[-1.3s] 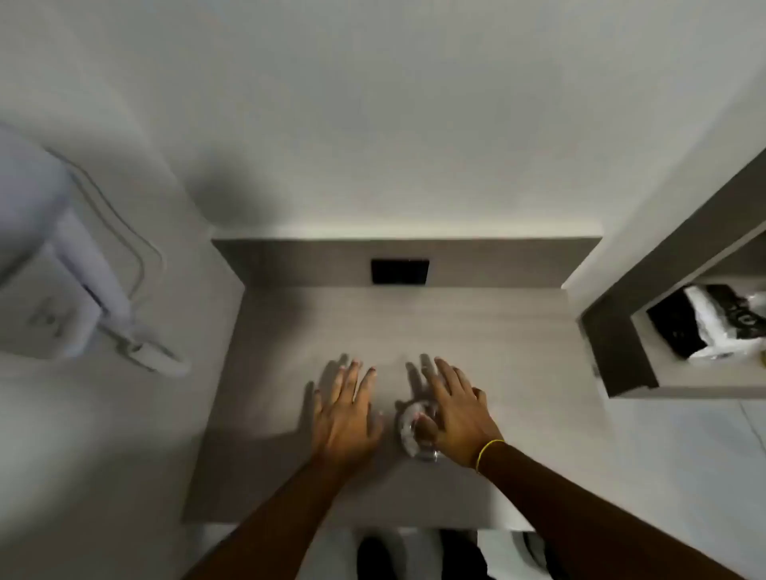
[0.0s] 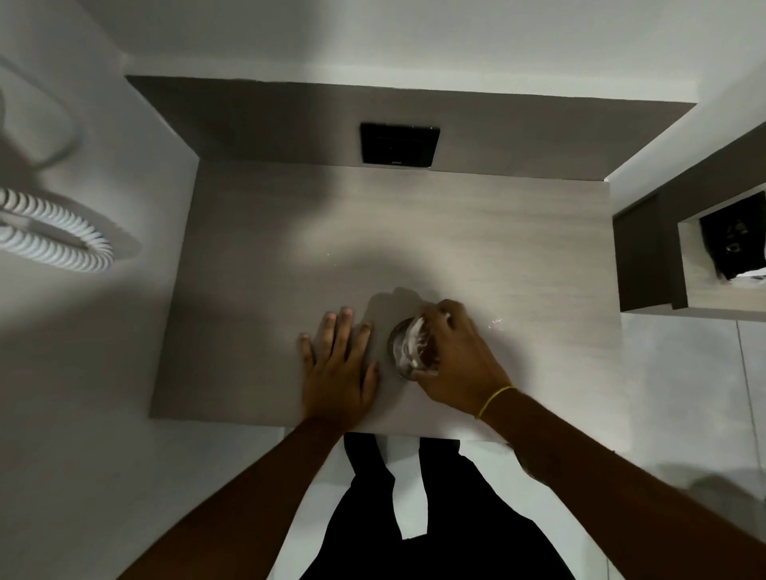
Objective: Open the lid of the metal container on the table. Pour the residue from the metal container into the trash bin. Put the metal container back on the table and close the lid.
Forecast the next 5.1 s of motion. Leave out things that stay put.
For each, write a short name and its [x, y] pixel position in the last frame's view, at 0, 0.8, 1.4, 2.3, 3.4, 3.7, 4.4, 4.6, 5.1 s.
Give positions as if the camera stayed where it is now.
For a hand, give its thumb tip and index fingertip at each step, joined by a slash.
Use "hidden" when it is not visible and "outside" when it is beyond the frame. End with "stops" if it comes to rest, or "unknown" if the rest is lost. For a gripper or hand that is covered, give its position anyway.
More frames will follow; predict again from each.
round metal lid with center hole: [419, 346] [495, 338] stops
round metal container bowl: [408, 352] [408, 352] [499, 335] [686, 490] [579, 443] [578, 443] [624, 468] [695, 485] [618, 321]
left hand: [374, 363]/[361, 324] [370, 360]/[359, 322] [414, 337]/[408, 297] [620, 518]/[651, 492] [542, 475]/[558, 447] [540, 473]/[556, 445] [606, 486]/[633, 452] [731, 495]/outside [576, 281]/[570, 231]
right hand: [414, 378]/[422, 311] [440, 339]/[445, 321] [521, 350]/[522, 325] [672, 493]/[712, 471] [582, 450]/[583, 426] [585, 452]/[585, 430] [630, 486]/[635, 478] [694, 504]/[694, 489] [658, 337]/[647, 317]

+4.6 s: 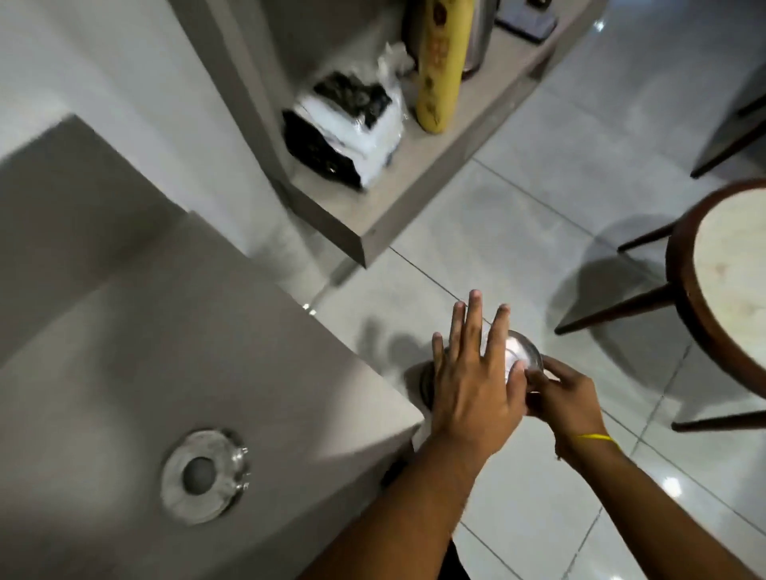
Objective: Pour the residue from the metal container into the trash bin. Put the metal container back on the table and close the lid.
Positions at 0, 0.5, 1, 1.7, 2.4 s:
round metal lid with center hole: [202, 475] [202, 475] [202, 475] [150, 532] outside
round metal container bowl: [515, 360] [163, 404] [111, 578] outside outside
left hand: [517, 362]/[500, 303] [50, 427]/outside outside outside outside
right hand: [529, 377]/[516, 365] [221, 373]/[175, 374] [117, 537]/[118, 522] [178, 561]/[139, 483] outside

